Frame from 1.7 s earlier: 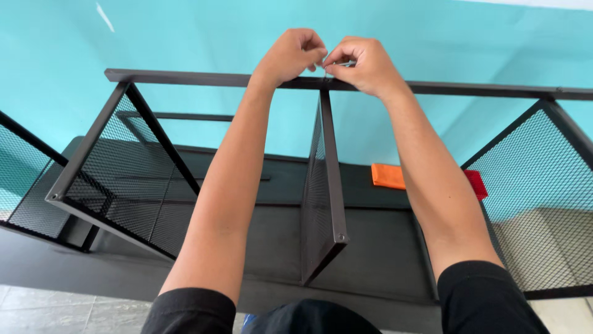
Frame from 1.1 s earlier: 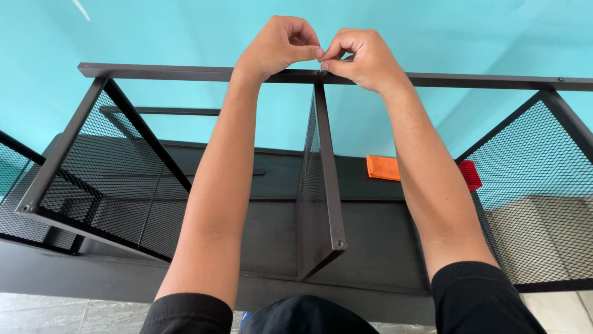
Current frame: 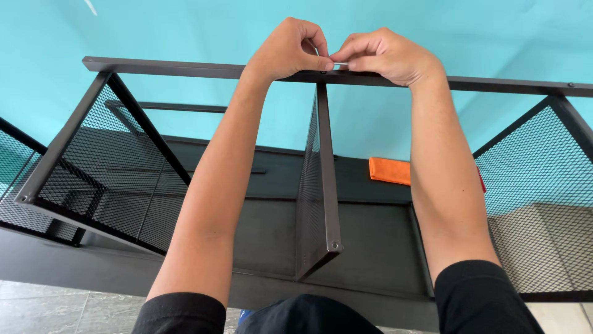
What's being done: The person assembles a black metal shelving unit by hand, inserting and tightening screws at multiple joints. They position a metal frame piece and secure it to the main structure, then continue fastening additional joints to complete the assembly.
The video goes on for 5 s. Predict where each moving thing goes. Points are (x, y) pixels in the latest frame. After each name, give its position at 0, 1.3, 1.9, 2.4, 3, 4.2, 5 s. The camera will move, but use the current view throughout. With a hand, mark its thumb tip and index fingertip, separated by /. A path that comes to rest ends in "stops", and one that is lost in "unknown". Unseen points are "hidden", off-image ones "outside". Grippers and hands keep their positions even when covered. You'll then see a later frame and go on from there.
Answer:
silver L-shaped hex key: (340, 64) (334, 59) (327, 61) (323, 66) hidden (350, 61) (342, 53)
small black screw: (323, 73) hidden (322, 76) (319, 75) hidden (339, 64) (337, 65)
left hand: (330, 67)/(321, 58) (325, 74)/(319, 67) (320, 66)/(330, 57) (323, 71)/(333, 65) (328, 66)/(332, 68) (318, 54)/(346, 52) (307, 49)/(338, 47)
right hand: (349, 68)/(335, 61) (341, 52)/(345, 52) (331, 55)/(348, 62) (360, 35)/(363, 35) (349, 41)/(351, 40) (354, 75)/(353, 56) (356, 60)/(348, 50)

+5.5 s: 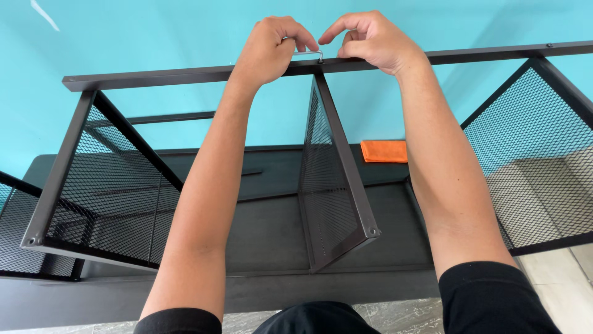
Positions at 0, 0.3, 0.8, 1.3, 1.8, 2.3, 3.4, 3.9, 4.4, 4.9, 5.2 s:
silver L-shaped hex key: (307, 53) (313, 62) (332, 47) (321, 49) (321, 48) (322, 54) (310, 55) (326, 57) (329, 57) (321, 47) (320, 49)
left hand: (286, 48)/(314, 46) (310, 59)/(316, 53) (312, 61)/(323, 55) (307, 51)/(320, 49) (292, 46)/(320, 44) (296, 44)/(323, 45) (298, 53)/(323, 52) (323, 62)/(326, 48) (311, 55)/(321, 45) (294, 49)/(318, 43) (286, 50)/(316, 42)
right hand: (343, 52)/(325, 41) (340, 52)/(326, 41) (338, 57)/(333, 39) (331, 54)/(327, 44) (326, 68)/(317, 51) (335, 72)/(319, 48) (328, 72)/(320, 51) (323, 70)/(322, 53) (331, 56)/(325, 44) (329, 45)/(329, 41) (335, 59)/(321, 45)

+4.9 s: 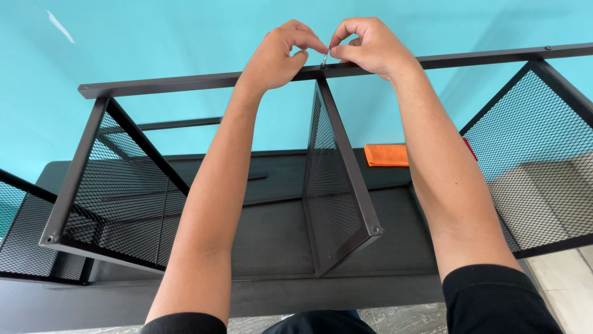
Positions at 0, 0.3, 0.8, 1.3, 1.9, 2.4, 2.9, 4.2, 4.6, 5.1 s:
silver L-shaped hex key: (326, 55) (325, 57) (312, 61) (326, 70) (330, 56) (324, 57) (307, 56) (320, 64) (313, 58) (310, 58)
small black screw: (322, 66) (325, 67) (325, 67) (324, 67) (323, 67) (321, 65) (316, 69) (308, 71) stops
left hand: (300, 57)/(324, 51) (293, 58)/(321, 51) (294, 53)/(318, 54) (321, 72)/(324, 60) (317, 67)/(328, 54) (312, 64)/(324, 53) (292, 54)/(313, 53) (303, 70)/(312, 57) (294, 66)/(312, 56) (294, 63)/(308, 53)
right hand: (334, 53)/(334, 49) (340, 66)/(326, 53) (345, 63)/(325, 50) (329, 69)/(324, 48) (336, 56)/(344, 49) (330, 59)/(327, 49) (326, 71)/(317, 56) (323, 65)/(317, 61) (320, 57)/(316, 53) (319, 63)/(312, 53)

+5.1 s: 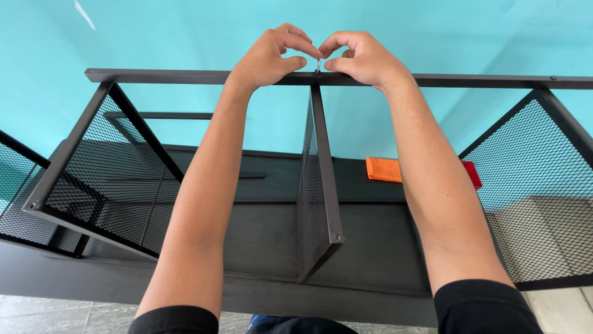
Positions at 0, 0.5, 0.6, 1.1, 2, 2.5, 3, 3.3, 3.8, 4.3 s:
silver L-shaped hex key: (319, 60) (305, 59) (305, 60) (312, 72) (324, 70) (324, 55) (318, 62) (308, 59) (318, 71) (331, 67)
left hand: (302, 64)/(317, 55) (289, 53)/(312, 55) (288, 53)/(311, 56) (309, 70)/(313, 60) (312, 67)/(316, 57) (310, 62)/(316, 55) (306, 56)/(316, 54) (293, 53)/(315, 54) (312, 70)/(313, 60) (307, 64)/(318, 59)
right hand: (327, 66)/(321, 56) (334, 70)/(317, 58) (334, 69)/(317, 57) (322, 61)/(319, 55) (321, 72)/(319, 60) (329, 55)/(336, 52) (330, 71)/(319, 59) (333, 68)/(322, 56) (321, 58)/(319, 54) (333, 67)/(328, 57)

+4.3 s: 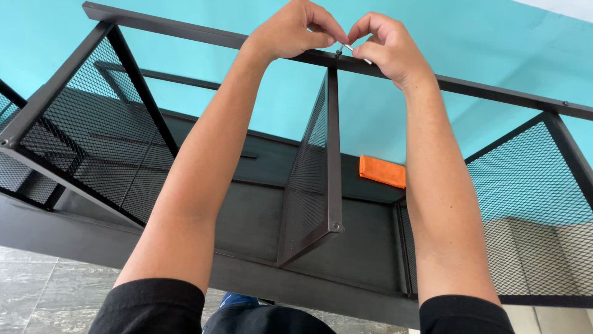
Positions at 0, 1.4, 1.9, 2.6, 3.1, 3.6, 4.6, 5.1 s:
silver L-shaped hex key: (354, 51) (329, 45) (346, 55) (353, 37) (343, 40) (334, 42) (350, 40) (352, 34)
left hand: (329, 44)/(342, 40) (318, 40)/(338, 40) (333, 47)/(343, 39) (331, 43)/(345, 36) (315, 36)/(341, 33) (321, 36)/(342, 37) (334, 46)/(346, 36) (330, 43)/(347, 34)
right hand: (356, 51)/(352, 40) (356, 47)/(347, 38) (341, 57)/(343, 39) (361, 40)/(370, 39) (352, 57)/(342, 37) (362, 51)/(351, 37) (355, 46)/(350, 43) (365, 46)/(366, 40)

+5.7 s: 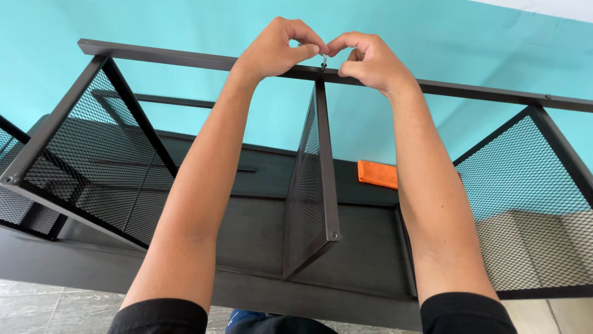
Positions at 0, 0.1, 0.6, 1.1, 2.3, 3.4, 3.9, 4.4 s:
silver L-shaped hex key: (324, 57) (318, 56) (322, 73) (328, 63) (326, 59) (310, 55) (320, 72) (329, 75)
left hand: (315, 51)/(322, 51) (309, 51)/(321, 52) (320, 68)/(320, 57) (318, 69)/(321, 58) (313, 64)/(313, 54) (294, 49)/(315, 51) (313, 64)/(317, 57) (312, 62)/(318, 57)
right hand: (343, 72)/(327, 56) (343, 72)/(327, 56) (325, 64)/(326, 57) (334, 66)/(330, 60) (330, 61)/(329, 55) (345, 58)/(332, 41) (337, 56)/(329, 44) (326, 67)/(325, 58)

